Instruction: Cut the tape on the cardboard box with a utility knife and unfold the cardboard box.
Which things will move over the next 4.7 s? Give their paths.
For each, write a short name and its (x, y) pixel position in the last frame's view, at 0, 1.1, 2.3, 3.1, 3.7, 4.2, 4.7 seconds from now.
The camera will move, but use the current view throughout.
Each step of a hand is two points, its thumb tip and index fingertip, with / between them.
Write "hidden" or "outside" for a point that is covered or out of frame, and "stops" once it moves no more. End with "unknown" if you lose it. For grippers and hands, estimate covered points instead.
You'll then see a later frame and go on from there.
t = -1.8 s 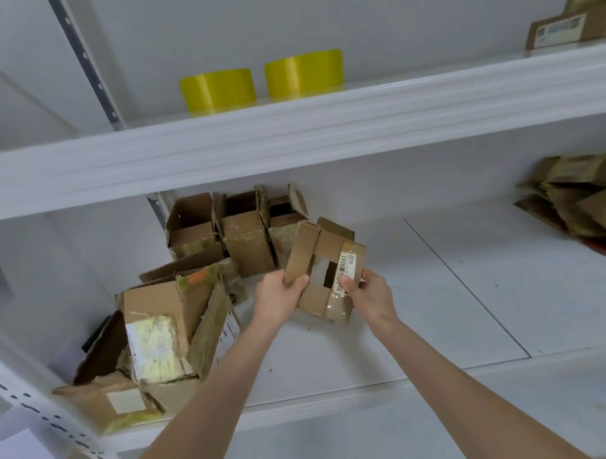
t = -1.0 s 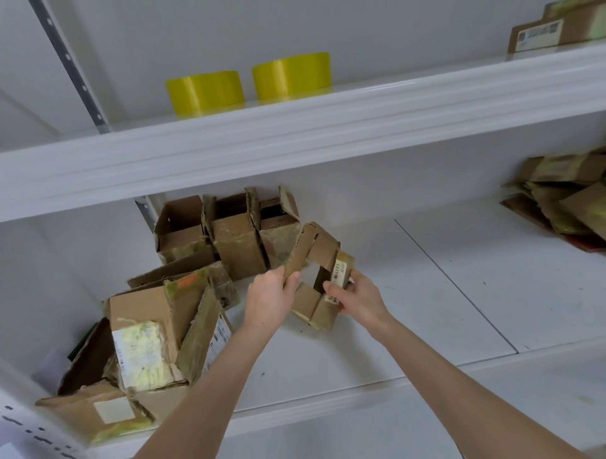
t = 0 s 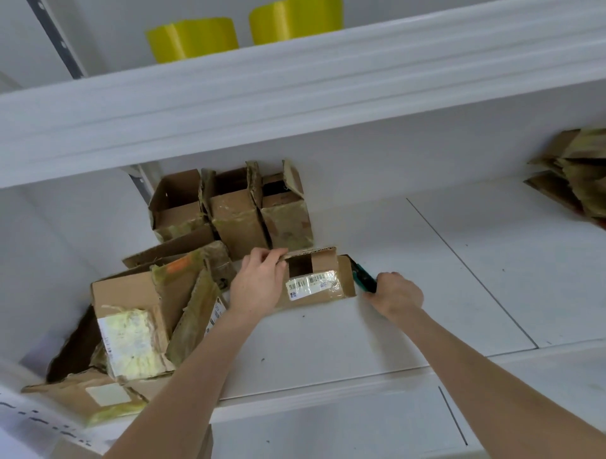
small cardboard box with barcode label: (312, 278) (319, 282) (323, 302) (310, 273) (314, 270) (306, 293) (294, 284)
green and black utility knife: (369, 283) (384, 309) (391, 296) (391, 296) (391, 296) (391, 296) (382, 290)
left hand: (282, 257)/(282, 242) (309, 304)/(292, 254) (309, 267)/(302, 288) (284, 258)/(281, 276) (312, 274)/(290, 267) (294, 324)/(309, 247) (304, 310)/(297, 247)
right hand: (370, 286)/(379, 290) (379, 312)/(371, 304) (337, 283)/(346, 310) (333, 277)/(338, 265) (327, 288)/(327, 242) (319, 279)/(312, 261) (382, 289)/(390, 292)

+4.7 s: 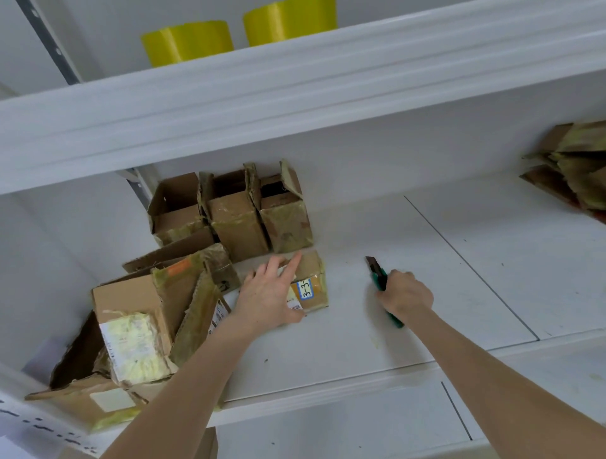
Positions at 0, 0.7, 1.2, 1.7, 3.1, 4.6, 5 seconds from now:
small cardboard box with barcode label: (295, 284) (295, 290) (295, 289) (294, 289) (309, 292) (304, 286) (332, 323)
green and black utility knife: (383, 287) (357, 299) (353, 298) (359, 313) (377, 261) stops
left hand: (306, 310)/(297, 247) (302, 313)/(294, 253) (303, 310)/(294, 252) (302, 306)/(291, 250) (291, 248)/(284, 270) (261, 270)/(261, 280) (291, 308)/(263, 295)
right hand: (382, 287)/(391, 289) (351, 305)/(342, 281) (348, 304)/(337, 283) (353, 317)/(339, 304) (335, 280)/(362, 246) (354, 282)/(350, 278) (356, 280)/(355, 268)

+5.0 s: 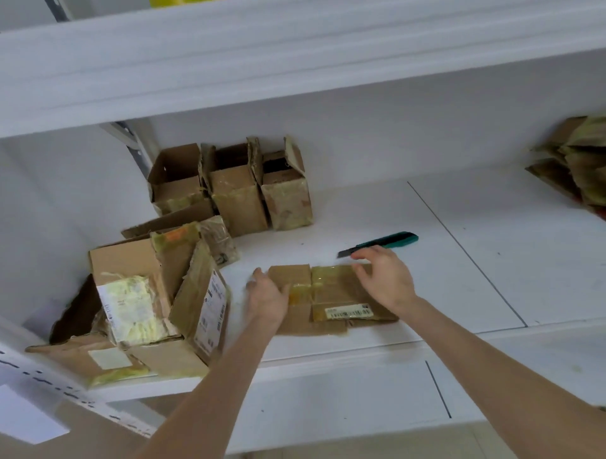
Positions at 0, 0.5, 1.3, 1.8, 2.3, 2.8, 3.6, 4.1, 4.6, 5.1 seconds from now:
small cardboard box with barcode label: (327, 299) (324, 302) (323, 303) (339, 292) (531, 236) (514, 181) (495, 185) stops
taped cardboard box with white shipping label: (285, 188) (285, 188) (285, 188) (285, 188) (285, 188) (285, 188) (285, 188) (285, 188) (292, 201) (288, 192)
left hand: (288, 283)/(260, 270) (306, 289)/(305, 265) (314, 295)/(309, 268) (319, 277)/(296, 255) (513, 230)/(464, 227) (505, 195)/(491, 189) (520, 227)/(501, 190) (370, 226)/(347, 194) (303, 162)/(287, 162) (314, 159)/(276, 152)
right hand: (353, 260)/(354, 248) (319, 292)/(322, 266) (319, 295)/(321, 268) (372, 281)/(389, 261) outside outside (545, 217)/(541, 188) (396, 233)/(394, 201) (337, 223)/(344, 197) (349, 226)/(358, 201)

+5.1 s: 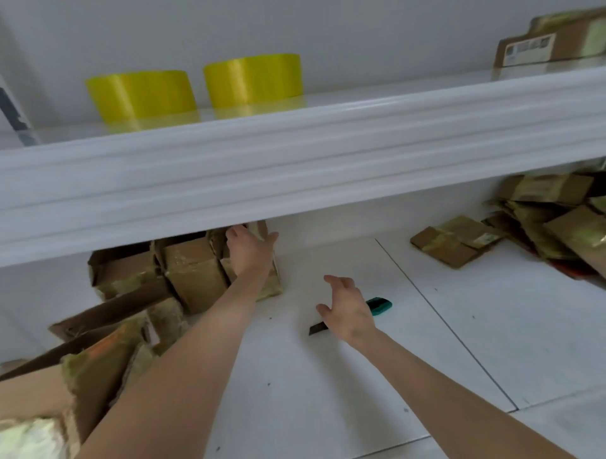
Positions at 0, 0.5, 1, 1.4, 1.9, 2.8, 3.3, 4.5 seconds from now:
green and black utility knife: (367, 310) (367, 310) (367, 310) (367, 310) (382, 306) (375, 375) (366, 333) (391, 350)
taped cardboard box with white shipping label: (254, 260) (285, 259) (275, 328) (275, 350) (285, 343) (287, 335) (278, 316) (273, 313)
left hand: (277, 230)/(237, 223) (243, 221)/(242, 223) (229, 291)/(191, 279) (256, 327)/(232, 304) (311, 377)/(308, 322) (252, 372)/(214, 345) (273, 376)/(221, 290) (291, 357)/(273, 277)
right hand: (318, 300)/(326, 271) (311, 279)/(333, 254) (332, 312)/(338, 330) (324, 330)/(329, 338) (379, 324)/(370, 291) (365, 354)/(360, 368) (356, 313)/(351, 323) (380, 352)/(365, 320)

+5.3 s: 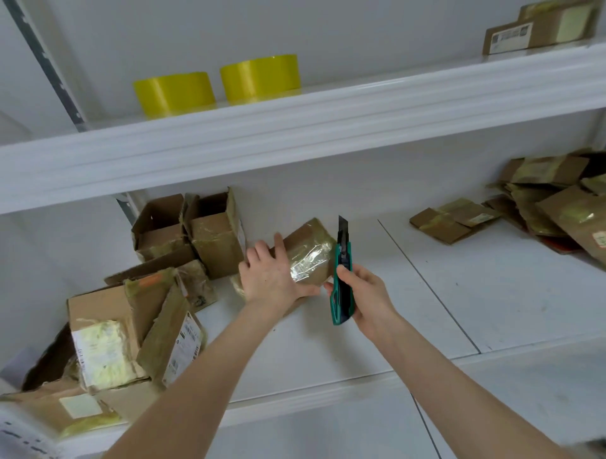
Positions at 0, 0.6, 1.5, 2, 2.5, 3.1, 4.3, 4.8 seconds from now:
green and black utility knife: (342, 274) (310, 243) (311, 282) (324, 331) (324, 290) (316, 261) (340, 313) (345, 298)
taped cardboard box with white shipping label: (289, 265) (280, 268) (282, 272) (268, 266) (263, 262) (256, 279) (257, 278) (260, 268)
left hand: (318, 286)/(273, 232) (271, 230)/(252, 206) (279, 231)/(265, 211) (253, 226)/(234, 211) (243, 226)/(219, 211) (266, 291)/(228, 248) (279, 302)/(263, 243) (295, 280)/(255, 232)
right hand: (338, 271)/(335, 272) (309, 241)/(311, 237) (319, 281)/(303, 251) (325, 333)/(318, 305) (319, 280)/(313, 290) (315, 256)/(309, 264) (335, 307)/(320, 287) (342, 288)/(339, 284)

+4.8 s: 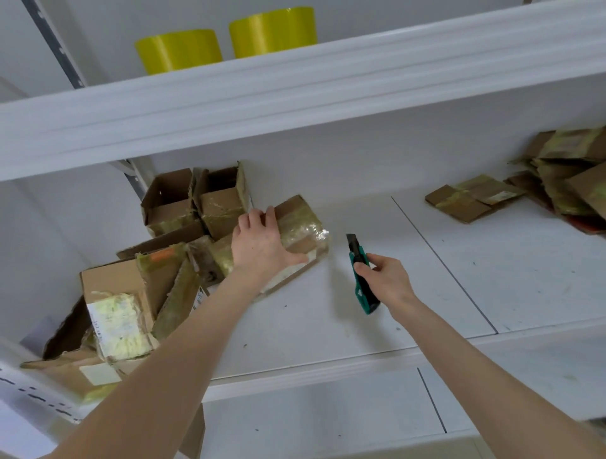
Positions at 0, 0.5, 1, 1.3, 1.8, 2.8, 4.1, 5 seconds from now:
green and black utility knife: (362, 275) (373, 276) (377, 267) (377, 267) (377, 267) (377, 267) (371, 269) (348, 265)
taped cardboard box with white shipping label: (273, 244) (298, 253) (303, 255) (302, 253) (302, 264) (321, 261) (304, 249) (302, 252)
left hand: (308, 257)/(267, 208) (301, 245)/(287, 210) (295, 256)/(283, 218) (288, 237)/(277, 234) (298, 238)/(280, 251) (312, 235)/(308, 251) (267, 227)/(262, 193) (268, 230)/(277, 251)
right hand: (356, 266)/(353, 262) (350, 250)/(364, 252) (306, 257)/(314, 263) (313, 256)/(317, 265) (315, 263)/(323, 269) (332, 262)/(341, 264) (361, 269)/(370, 261) (341, 281)/(350, 254)

